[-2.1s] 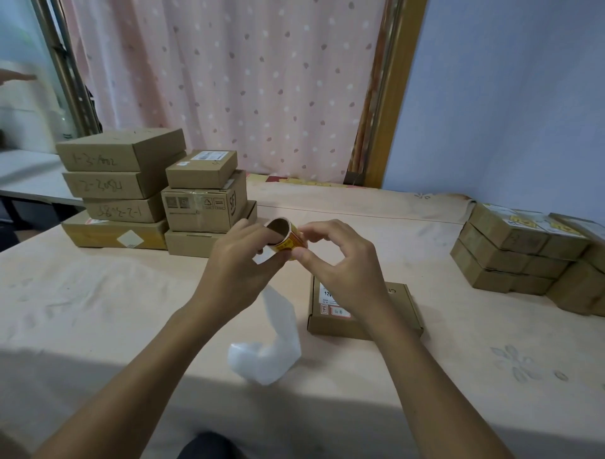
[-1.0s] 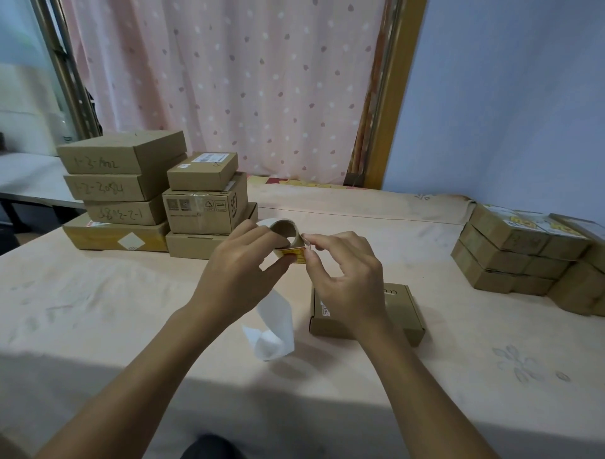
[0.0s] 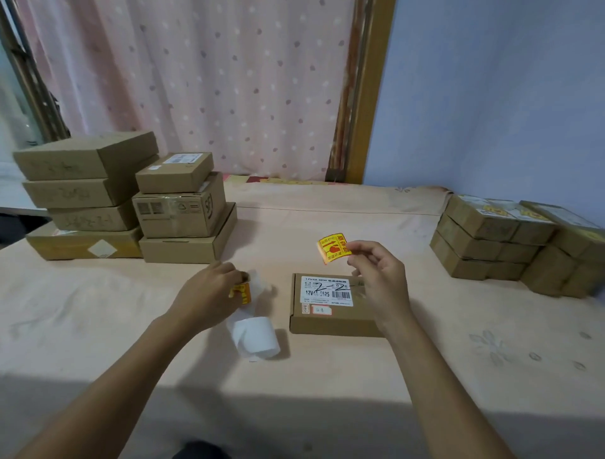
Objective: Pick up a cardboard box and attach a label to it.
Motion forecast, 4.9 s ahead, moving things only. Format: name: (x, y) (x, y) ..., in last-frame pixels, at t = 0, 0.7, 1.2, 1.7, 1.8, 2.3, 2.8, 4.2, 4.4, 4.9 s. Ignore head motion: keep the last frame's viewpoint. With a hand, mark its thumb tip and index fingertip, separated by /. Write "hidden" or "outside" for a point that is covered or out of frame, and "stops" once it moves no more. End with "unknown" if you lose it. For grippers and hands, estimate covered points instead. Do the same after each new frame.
flat cardboard box marked 2-2: (342, 305) (342, 305) (342, 305) (342, 305) (342, 305) (353, 304) (431, 285) (429, 266) (425, 262) (424, 258)
yellow and red fragile sticker: (334, 247) (367, 280) (390, 305) (378, 298) (377, 302) (376, 305) (461, 298) (430, 275) (427, 271) (431, 268)
left hand: (241, 294)/(243, 283) (312, 284)/(313, 287) (383, 302)/(385, 297) (378, 310)/(377, 307) (379, 311)/(378, 308) (316, 299)/(302, 288) (407, 276)/(384, 253) (434, 270)/(423, 264) (451, 280)/(437, 263) (432, 282)/(421, 261)
right hand: (351, 258)/(346, 248) (377, 282)/(380, 274) (402, 300)/(403, 295) (386, 301)/(384, 293) (388, 300)/(385, 295) (404, 316)/(399, 295) (486, 312)/(485, 303) (457, 296)/(460, 297) (452, 285)/(457, 282) (458, 286)/(464, 275)

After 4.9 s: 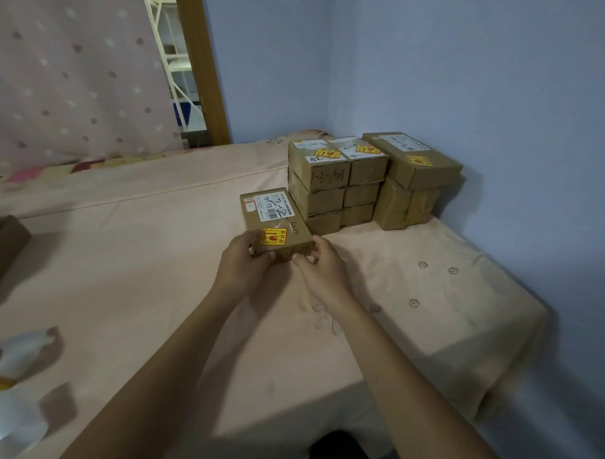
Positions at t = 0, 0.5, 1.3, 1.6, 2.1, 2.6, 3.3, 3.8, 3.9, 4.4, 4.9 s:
roll of yellow labels with white backing strip: (5, 377) (5, 377) (5, 377) (5, 377) (5, 377) (5, 377) (5, 377) outside outside outside outside
flat cardboard box marked 2-3: outside outside outside outside outside outside (127, 355) (129, 355) (122, 360) outside outside
left hand: (271, 255)/(260, 232) (170, 254)/(161, 230) outside outside outside outside (69, 352)/(65, 314) outside/(12, 344) outside outside outside
right hand: (292, 254)/(306, 236) (206, 251)/(219, 229) outside outside outside outside (218, 279)/(230, 272) (206, 294)/(213, 287) (197, 292)/(208, 279) (59, 335)/(50, 324) outside

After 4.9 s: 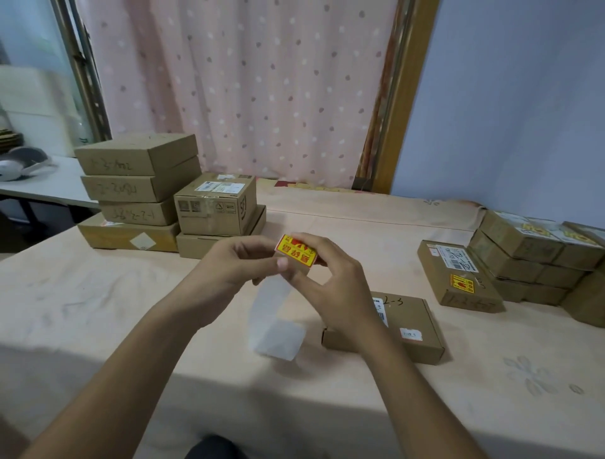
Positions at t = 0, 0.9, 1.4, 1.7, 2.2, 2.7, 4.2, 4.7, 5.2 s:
roll of yellow labels with white backing strip: (296, 251) (294, 256) (298, 265) (294, 278) (279, 275) (280, 273) (237, 286) stops
yellow and red fragile sticker: hidden hidden hidden hidden hidden hidden (422, 306) (420, 322) (424, 322)
left hand: (285, 262)/(293, 258) (274, 276)/(277, 267) (273, 281)/(274, 272) (295, 279)/(294, 251) (291, 288)/(278, 278) (299, 291)/(283, 283) (235, 300)/(237, 285) (324, 297)/(321, 292) (415, 350)/(417, 327)
right hand: (286, 266)/(292, 234) (297, 273)/(309, 240) (301, 285)/(315, 239) (298, 295)/(293, 245) (284, 286)/(288, 268) (297, 280)/(302, 272) (424, 303)/(423, 300) (428, 337)/(429, 323) (422, 350)/(423, 330)

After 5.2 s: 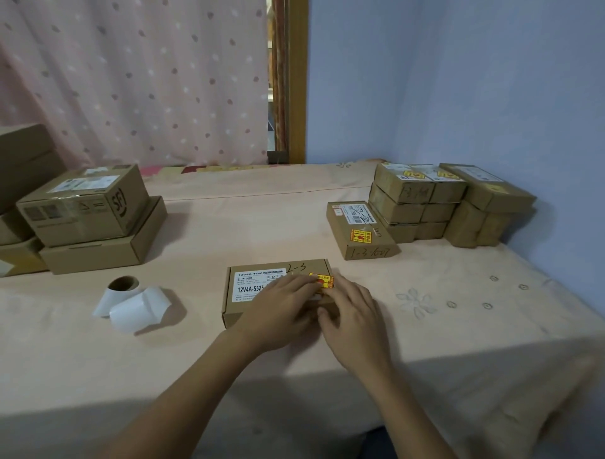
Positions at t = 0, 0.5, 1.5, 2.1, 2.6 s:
flat cardboard box marked 2-3: (279, 292) (283, 291) (369, 226) (367, 214) (367, 212)
yellow and red fragile sticker: (320, 281) (318, 285) (371, 236) (365, 224) (367, 219)
left hand: (314, 310)/(318, 287) (247, 291)/(230, 284) (366, 253)/(350, 233) (355, 238)/(348, 224) (359, 249)/(363, 232)
right hand: (322, 308)/(324, 288) (331, 290)/(337, 274) (386, 240)/(388, 243) (395, 241)/(397, 242) (386, 250)/(394, 242)

